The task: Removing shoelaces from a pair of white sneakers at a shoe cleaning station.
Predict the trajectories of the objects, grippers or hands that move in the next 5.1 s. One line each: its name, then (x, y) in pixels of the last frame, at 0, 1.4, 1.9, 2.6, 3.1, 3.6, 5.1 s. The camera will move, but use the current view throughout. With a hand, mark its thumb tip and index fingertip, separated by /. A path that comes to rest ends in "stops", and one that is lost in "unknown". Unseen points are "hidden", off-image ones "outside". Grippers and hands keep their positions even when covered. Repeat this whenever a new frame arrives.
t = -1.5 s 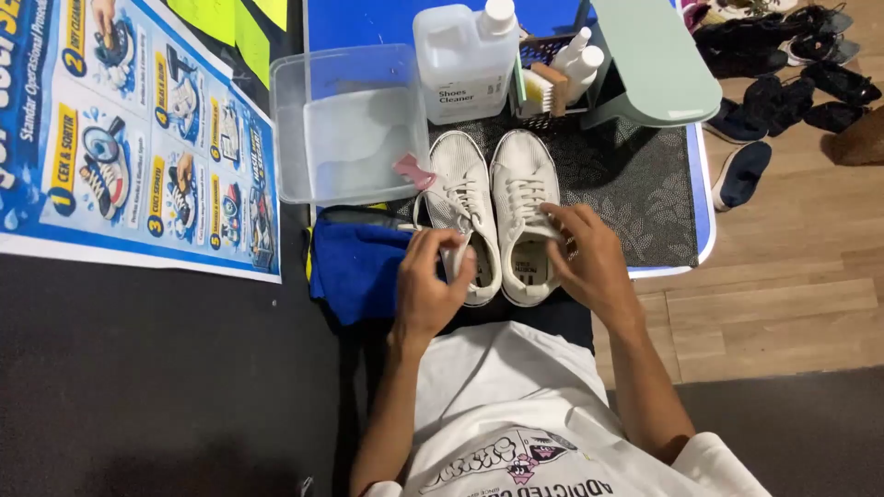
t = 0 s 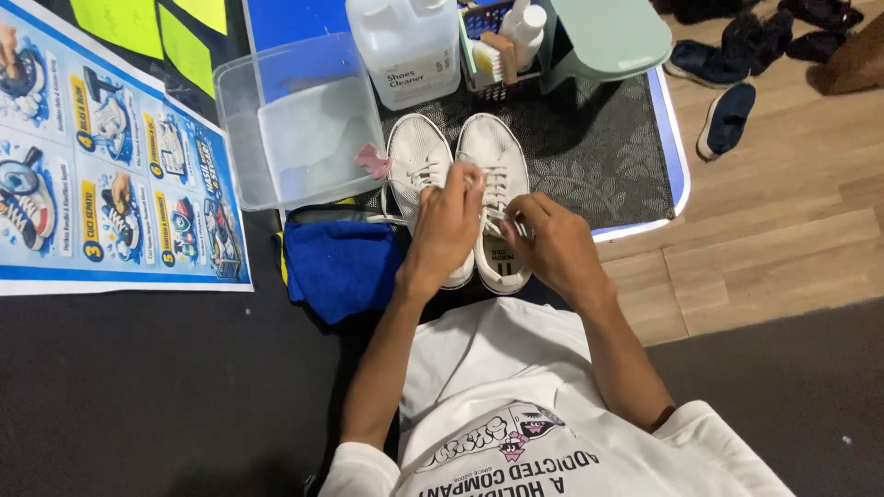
white shoelace: (492, 204) (477, 218) (495, 195) (501, 202) (515, 214) (524, 209) (490, 209)
left hand: (485, 187)/(485, 182) (427, 272)/(412, 252) (485, 221)/(497, 182) (479, 220)/(489, 186) (479, 217)/(484, 186) (481, 218)/(482, 186) (473, 457)/outside
right hand: (509, 225)/(508, 217) (519, 212)/(526, 206) (516, 213)/(509, 204) (516, 221)/(521, 214) (559, 224)/(562, 224) (618, 215)/(622, 210) (507, 250)/(503, 231)

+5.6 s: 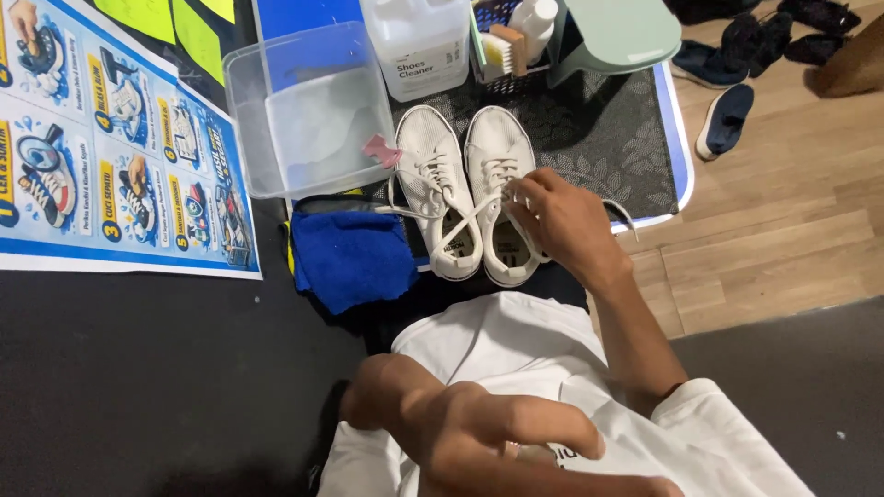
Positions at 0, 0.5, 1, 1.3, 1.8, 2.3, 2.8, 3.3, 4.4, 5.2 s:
white shoelace: (500, 196) (497, 196) (500, 193) (506, 196) (511, 208) (506, 200) (505, 190) (502, 187) (499, 183) (508, 175)
left hand: (486, 444)/(577, 479) (553, 381)/(572, 387) (494, 220)/(481, 211) (524, 243)/(509, 247) (522, 311)/(527, 279) (488, 213)/(487, 193) (492, 213)/(490, 201) stops
right hand: (510, 206)/(515, 196) (514, 194)/(513, 187) (524, 185)/(518, 185) (527, 180)/(521, 180) (520, 187)/(518, 182) (518, 194)/(517, 194) (512, 191)/(510, 181) (508, 179)/(513, 177) (508, 182)/(498, 180) (542, 119)/(542, 126)

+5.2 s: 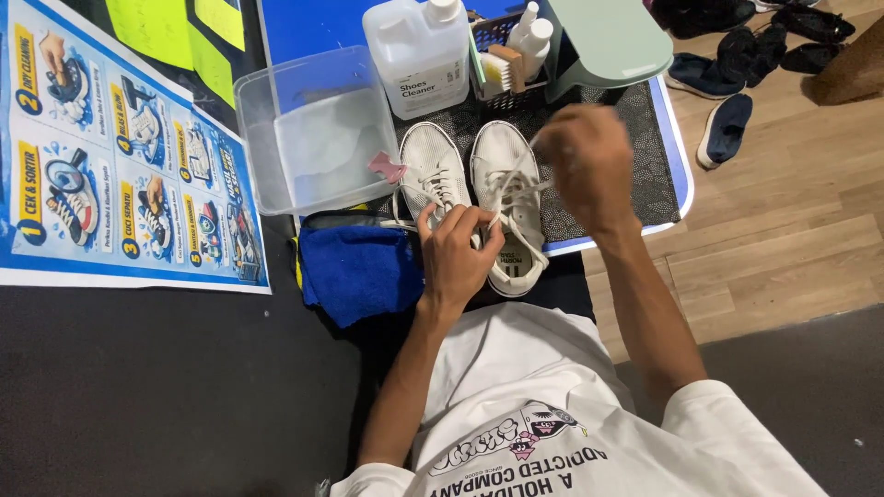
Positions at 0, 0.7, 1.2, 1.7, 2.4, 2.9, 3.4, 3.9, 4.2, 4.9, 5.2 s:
left hand: (494, 224)/(492, 220) (496, 223)/(494, 219) (479, 210)/(479, 200) (474, 186)/(477, 195) (507, 227)/(505, 199) (517, 229)/(517, 220) (525, 226)/(520, 226) (523, 227)/(521, 226) (523, 227)/(508, 218) (498, 225)/(514, 212) (490, 228)/(519, 211)
right hand: (542, 135)/(543, 141) (532, 139)/(525, 140) (518, 187)/(498, 174) (511, 226)/(508, 201) (521, 214)/(513, 199) (532, 195)/(526, 183) (538, 175)/(536, 169) (556, 180)/(548, 171) (531, 197)/(541, 187) (543, 199)/(545, 190) (535, 199)/(534, 191)

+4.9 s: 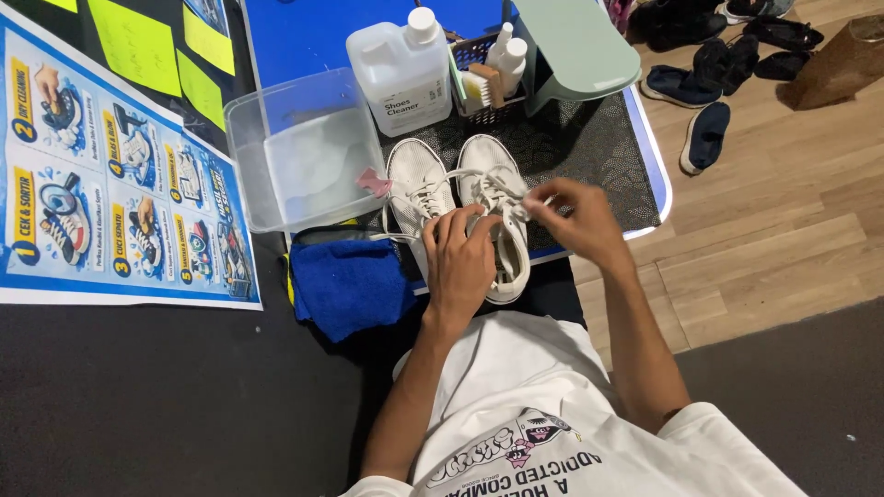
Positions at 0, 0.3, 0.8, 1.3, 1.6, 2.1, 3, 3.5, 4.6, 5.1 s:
white sneaker: (495, 215) (495, 216) (495, 216) (501, 214) (509, 217) (518, 212) (519, 207) (513, 213) (507, 207) (504, 207)
white shoelace: (503, 196) (499, 197) (536, 182) (516, 196) (514, 188) (514, 188) (515, 189) (506, 202) (507, 179) (504, 187)
left hand: (484, 235)/(498, 221) (476, 238)/(503, 220) (486, 232)/(496, 208) (494, 210)/(500, 198) (495, 238)/(486, 214) (483, 264)/(474, 243) (512, 227)/(509, 204) (496, 218)/(499, 204) (504, 194)/(499, 186) (492, 183)/(490, 187)
right hand: (526, 208)/(528, 199) (519, 208)/(517, 200) (657, 125)/(648, 130) (537, 237)/(543, 208) (544, 217)/(538, 200) (552, 217)/(546, 199) (519, 269)/(528, 262) (509, 215)/(507, 203) (523, 173)/(520, 159) (508, 218)/(512, 188)

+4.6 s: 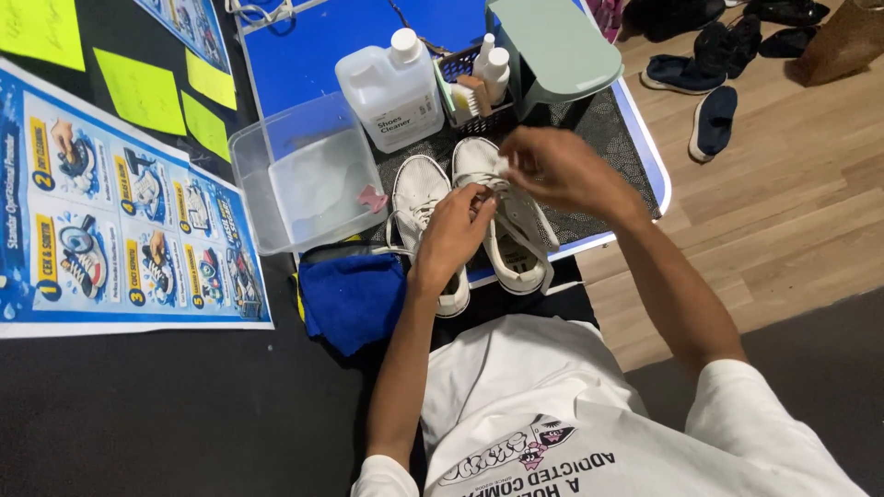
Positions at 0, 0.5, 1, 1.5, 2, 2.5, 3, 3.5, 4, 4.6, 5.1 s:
white shoelace: (495, 186) (494, 194) (493, 196) (491, 196) (489, 202) (480, 211) (486, 218) (496, 233) (490, 275) (496, 294) (496, 293)
left hand: (493, 201)/(490, 193) (482, 191)/(482, 195) (487, 202)/(484, 188) (480, 206)/(485, 195) (474, 214)/(474, 204) (474, 237)/(471, 230) (469, 266)/(474, 245) (491, 310)/(503, 281) (496, 376)/(512, 330) (508, 230)/(490, 208) (488, 227)/(494, 215)
right hand: (510, 178)/(507, 165) (502, 223)/(504, 194) (507, 221)/(508, 197) (510, 217)/(507, 199) (511, 213)/(509, 197) (513, 211)/(508, 193) (516, 213)/(510, 196) (522, 203)/(517, 190) (517, 202)/(512, 200) (508, 202)/(502, 191) (499, 202)/(496, 197)

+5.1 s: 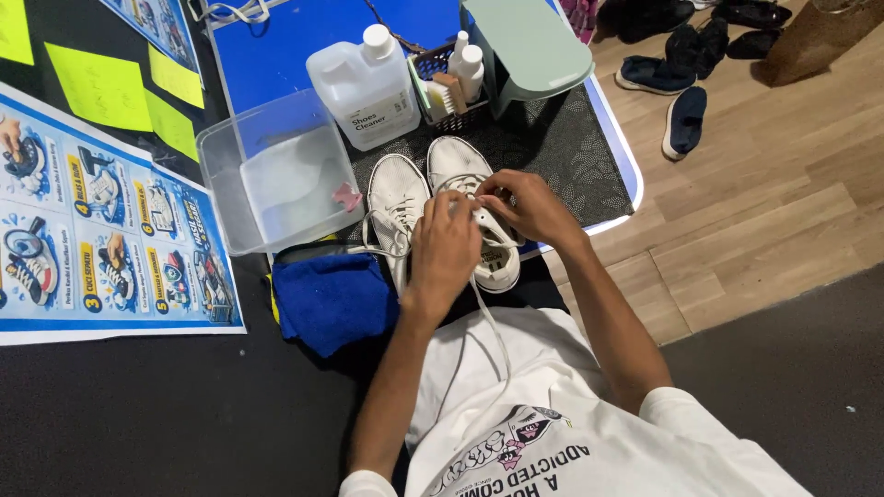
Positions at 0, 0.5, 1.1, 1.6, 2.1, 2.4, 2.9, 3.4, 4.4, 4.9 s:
white sneaker: (471, 210) (468, 210) (481, 203) (483, 204) (483, 202) (485, 203) (489, 205) (488, 204) (478, 210) (480, 209)
white shoelace: (478, 290) (480, 304) (476, 186) (482, 175) (492, 155) (502, 165) (493, 171) (498, 158) (508, 162) (519, 154)
left hand: (469, 224)/(475, 212) (485, 244)/(479, 237) (479, 238)/(482, 210) (465, 252)/(490, 210) (472, 253)/(503, 208) (476, 264)/(499, 225) (497, 246)/(495, 194) (479, 246)/(494, 225) (490, 239)/(477, 203) (487, 245)/(484, 207)
right hand: (480, 198)/(477, 193) (487, 223)/(477, 199) (494, 202)/(493, 194) (500, 174)/(504, 165) (514, 142)/(508, 141) (518, 145)/(511, 139) (491, 146)/(501, 172) (503, 127)/(536, 136) (529, 79)/(552, 94) (568, 37)/(601, 100)

